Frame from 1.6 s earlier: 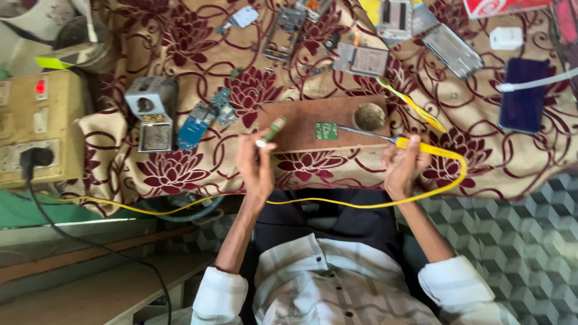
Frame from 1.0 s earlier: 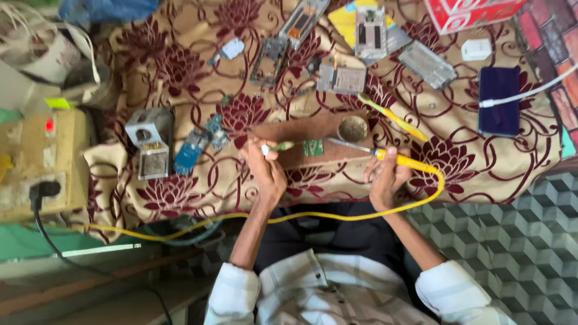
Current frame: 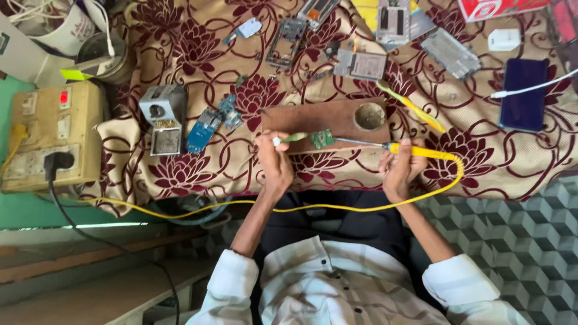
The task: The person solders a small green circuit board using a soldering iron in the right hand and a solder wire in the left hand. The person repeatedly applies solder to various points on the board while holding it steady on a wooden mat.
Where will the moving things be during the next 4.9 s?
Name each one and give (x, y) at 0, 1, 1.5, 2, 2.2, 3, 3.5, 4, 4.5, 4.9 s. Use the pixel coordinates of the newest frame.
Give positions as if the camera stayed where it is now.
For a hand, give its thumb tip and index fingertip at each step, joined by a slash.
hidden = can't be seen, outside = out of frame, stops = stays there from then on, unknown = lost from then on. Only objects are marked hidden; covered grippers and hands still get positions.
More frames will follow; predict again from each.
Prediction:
left hand: (277, 141)/(282, 137) (277, 138)/(282, 137) (276, 139)/(280, 138) (279, 143)/(282, 137) (286, 137)/(288, 134) (289, 137)/(289, 137) (285, 141)/(288, 138) (285, 142)/(289, 139) (282, 139)/(290, 136) (293, 136)/(295, 131)

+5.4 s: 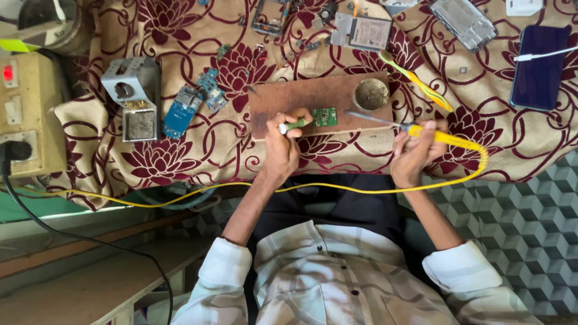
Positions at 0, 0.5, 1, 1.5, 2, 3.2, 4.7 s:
yellow soldering iron: (415, 131) (408, 131) (409, 129) (409, 130) (405, 129) (391, 119) (423, 119)
right hand: (436, 123)/(422, 128) (425, 123)/(417, 128) (425, 122)/(417, 129) (421, 120)/(417, 129) (416, 120)/(415, 129) (375, 109)/(389, 124) (439, 114)/(428, 116)

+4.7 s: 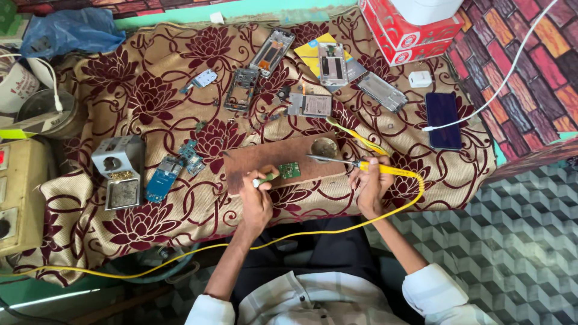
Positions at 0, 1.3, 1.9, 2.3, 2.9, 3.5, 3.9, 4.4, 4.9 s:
yellow soldering iron: (364, 165) (355, 170) (357, 171) (355, 170) (355, 173) (337, 163) (361, 164) (362, 167) (373, 162)
right hand: (374, 159)/(367, 163) (362, 163)/(356, 168) (364, 165)/(358, 169) (362, 164)/(358, 169) (361, 165)/(361, 171) (333, 155)/(343, 164) (367, 157)/(368, 162) (366, 159)/(367, 165) (385, 158)/(376, 160)

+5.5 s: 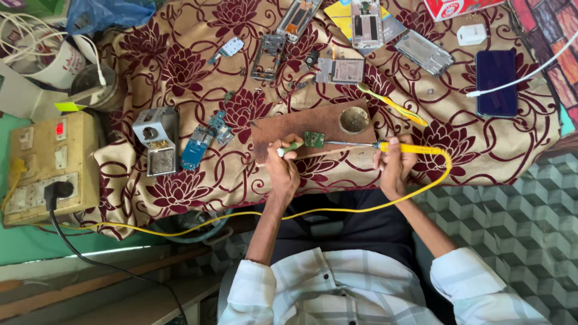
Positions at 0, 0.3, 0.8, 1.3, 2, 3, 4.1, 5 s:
green pen-like tool with white cap: (290, 148) (289, 149) (287, 150) (298, 149) (292, 141) (292, 139) (282, 140) (284, 138)
left hand: (292, 147)/(287, 144) (296, 148)/(286, 143) (282, 146)/(285, 145) (293, 148)/(294, 144) (288, 139)/(290, 137) (283, 139)/(289, 136) stops

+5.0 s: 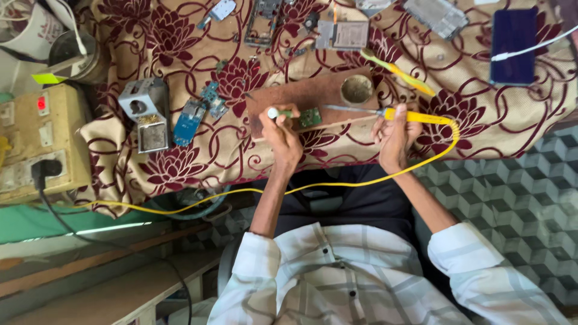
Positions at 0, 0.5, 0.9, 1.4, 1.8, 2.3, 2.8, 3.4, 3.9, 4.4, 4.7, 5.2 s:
yellow soldering iron: (389, 114) (392, 118) (390, 122) (391, 124) (390, 124) (393, 124) (393, 124) (393, 124) (388, 126) (373, 129) (370, 125) (411, 108)
green pen-like tool with white cap: (283, 113) (286, 118) (285, 123) (288, 127) (290, 127) (293, 126) stops
left hand: (279, 115)/(283, 111) (285, 120)/(284, 115) (283, 124)/(284, 120) (283, 126)/(285, 124) (287, 124)/(289, 120) (290, 125)/(290, 120) (292, 125)/(292, 121) stops
right hand: (401, 109)/(394, 116) (405, 110)/(399, 119) (402, 111)/(400, 121) (402, 113)/(400, 123) (401, 113)/(398, 123) (404, 114)/(402, 123) (404, 113)/(403, 123) (402, 113)/(402, 124) (396, 114)/(400, 124) (376, 118)/(384, 130) (372, 116)/(383, 125) (422, 98)/(425, 107)

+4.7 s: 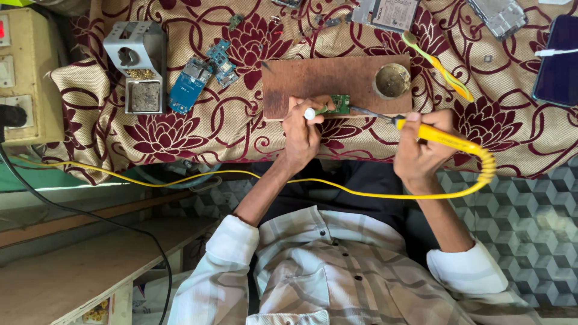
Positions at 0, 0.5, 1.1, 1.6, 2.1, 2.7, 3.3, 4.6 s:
yellow soldering iron: (406, 125) (450, 111) (452, 114) (431, 115) (426, 119) (425, 119) (425, 119) (409, 129)
right hand: (412, 116)/(420, 128) (468, 102)/(466, 112) (475, 107)/(462, 110) (451, 108)/(442, 113) (444, 109)/(438, 118) (442, 109)/(439, 120) (442, 108)/(437, 119) (415, 121)/(422, 131)

